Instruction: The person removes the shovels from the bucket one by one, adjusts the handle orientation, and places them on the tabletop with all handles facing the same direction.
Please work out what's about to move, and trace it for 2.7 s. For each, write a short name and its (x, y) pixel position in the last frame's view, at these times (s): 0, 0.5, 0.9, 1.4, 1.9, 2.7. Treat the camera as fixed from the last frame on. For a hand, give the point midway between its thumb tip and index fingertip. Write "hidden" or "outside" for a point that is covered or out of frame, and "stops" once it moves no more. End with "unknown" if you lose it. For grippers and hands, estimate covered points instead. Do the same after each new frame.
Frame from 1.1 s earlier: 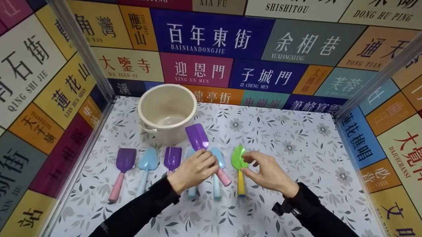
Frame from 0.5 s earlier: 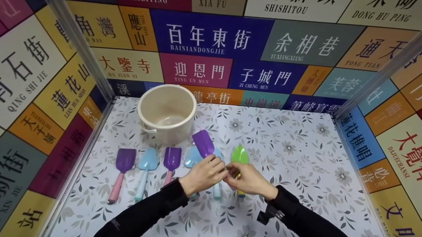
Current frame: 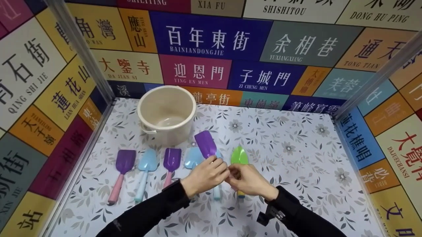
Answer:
purple shovel with pink handle: (214, 157) (219, 158) (242, 155) (267, 157) (272, 163) (269, 169)
left hand: (229, 168) (224, 163) (200, 163) (173, 170) (167, 174) (168, 175)
right hand: (230, 174) (237, 174) (258, 171) (278, 172) (281, 176) (276, 181)

